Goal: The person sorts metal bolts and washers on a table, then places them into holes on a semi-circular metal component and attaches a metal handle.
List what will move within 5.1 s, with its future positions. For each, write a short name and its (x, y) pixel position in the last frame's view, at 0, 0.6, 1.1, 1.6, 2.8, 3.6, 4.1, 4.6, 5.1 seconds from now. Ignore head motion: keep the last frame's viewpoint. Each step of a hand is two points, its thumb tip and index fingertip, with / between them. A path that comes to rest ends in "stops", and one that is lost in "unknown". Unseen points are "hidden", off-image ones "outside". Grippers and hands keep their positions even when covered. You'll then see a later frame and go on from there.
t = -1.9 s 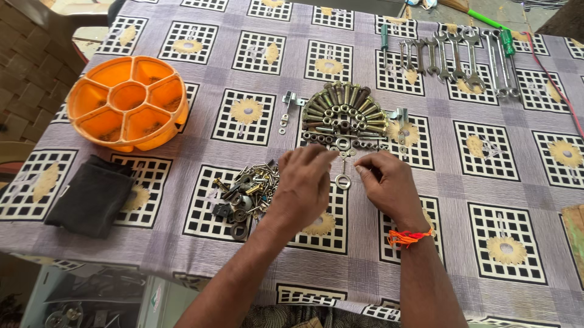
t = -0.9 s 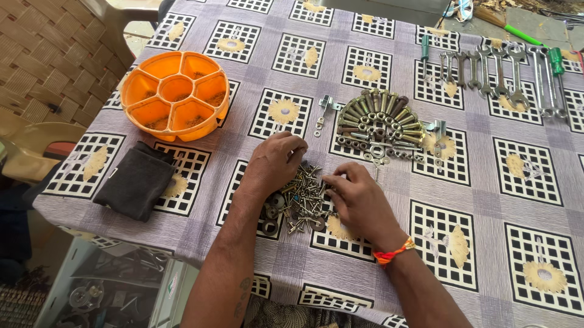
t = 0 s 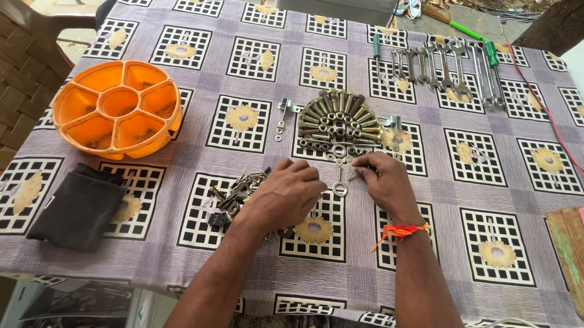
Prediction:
left hand: (322, 195)/(321, 193) (320, 179)/(322, 178) (317, 183)/(331, 176) (317, 188)/(334, 179) stops
right hand: (361, 168)/(356, 162) (353, 179)/(353, 163) (348, 177)/(350, 164) stops

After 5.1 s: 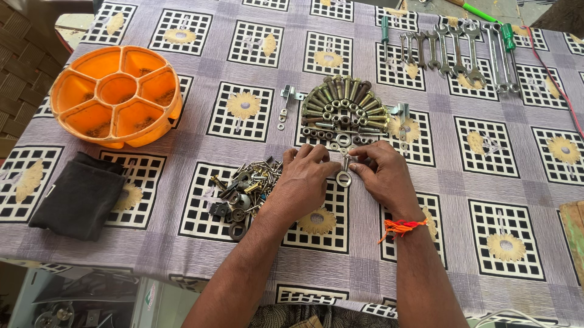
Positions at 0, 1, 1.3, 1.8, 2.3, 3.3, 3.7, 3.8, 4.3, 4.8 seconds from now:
thin dark screw: hidden hidden (280, 167) (314, 167) (317, 165) (320, 167) (320, 166) (320, 167) (316, 171) (319, 173)
left hand: (319, 177)/(340, 171) (278, 195)/(276, 191) (273, 191)/(273, 187) (310, 160)/(309, 166) (319, 178)/(313, 159) (323, 169)/(320, 158) (319, 177)/(321, 162) (322, 173)/(321, 161) (312, 169)/(313, 165) (313, 167)/(313, 162)
right hand: (350, 166)/(350, 153) (362, 153)/(364, 150) (364, 153)/(367, 149) (366, 151)/(368, 148) (368, 150)/(369, 147) (368, 152)/(368, 148) stops

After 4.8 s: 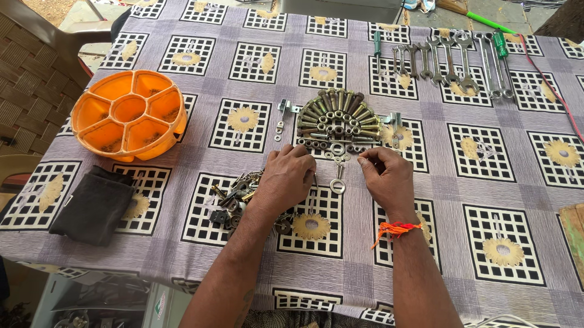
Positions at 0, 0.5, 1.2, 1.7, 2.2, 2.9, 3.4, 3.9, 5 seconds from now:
thin dark screw: (316, 180) (317, 180) (314, 172) (317, 176) (324, 167) (331, 172) stops
left hand: (310, 175)/(310, 170) (323, 195)/(314, 175) (324, 178)/(316, 168) (317, 174)/(321, 169) (318, 165)/(326, 167) (321, 165)/(333, 166) (319, 161)/(320, 164) (325, 161)/(325, 162) (327, 166)/(329, 164)

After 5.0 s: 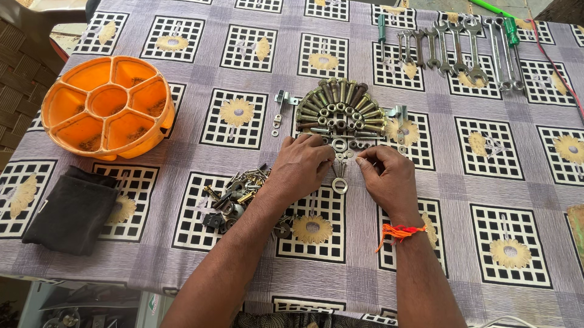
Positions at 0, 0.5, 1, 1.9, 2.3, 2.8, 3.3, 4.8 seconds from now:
right hand: (360, 160)/(360, 156) (359, 160)/(360, 158) (359, 160)/(360, 158) (359, 160)/(360, 158) (359, 160)/(359, 158) (368, 167)/(353, 157) (370, 173)/(345, 156) (369, 174)/(344, 158)

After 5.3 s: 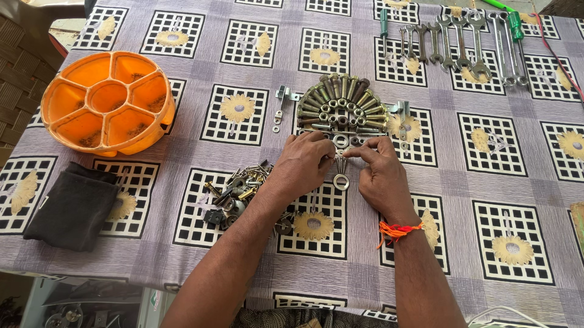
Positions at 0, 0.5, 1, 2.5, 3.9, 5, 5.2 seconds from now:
left hand: (328, 163)/(332, 158) (325, 167)/(331, 162) (323, 165)/(332, 161) (315, 164)/(330, 163) (232, 195)/(246, 192) (224, 190)/(239, 189) (228, 196)/(241, 191)
right hand: (372, 170)/(346, 155) (374, 169)/(352, 150) (374, 169)/(353, 149) (374, 169)/(352, 149) (327, 180)/(318, 173) (253, 236)/(249, 225) (247, 234)/(240, 221)

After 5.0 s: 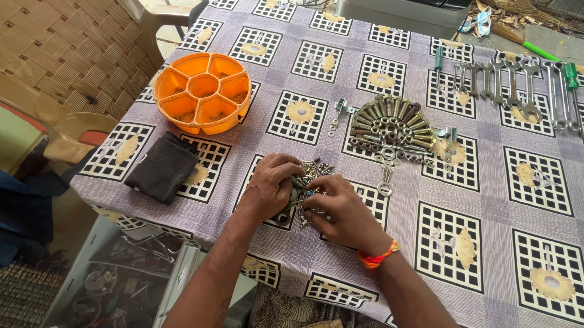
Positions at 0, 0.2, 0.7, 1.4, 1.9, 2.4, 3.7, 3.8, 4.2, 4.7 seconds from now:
left hand: (287, 176)/(300, 177) (291, 181)/(302, 179) (295, 181)/(306, 176) (332, 187)/(336, 185) (385, 235)/(389, 230) (382, 236)/(391, 231) (382, 238)/(395, 227) (383, 239)/(394, 226) (381, 237)/(393, 227) (378, 203)/(374, 199)
right hand: (308, 218)/(307, 208) (303, 215)/(300, 203) (305, 213)/(303, 205) (382, 158)/(379, 151) (411, 175)/(411, 174) (414, 178)/(416, 173) (406, 193)/(415, 176) (407, 193)/(414, 176) (406, 192)/(416, 179) (413, 187)/(414, 179)

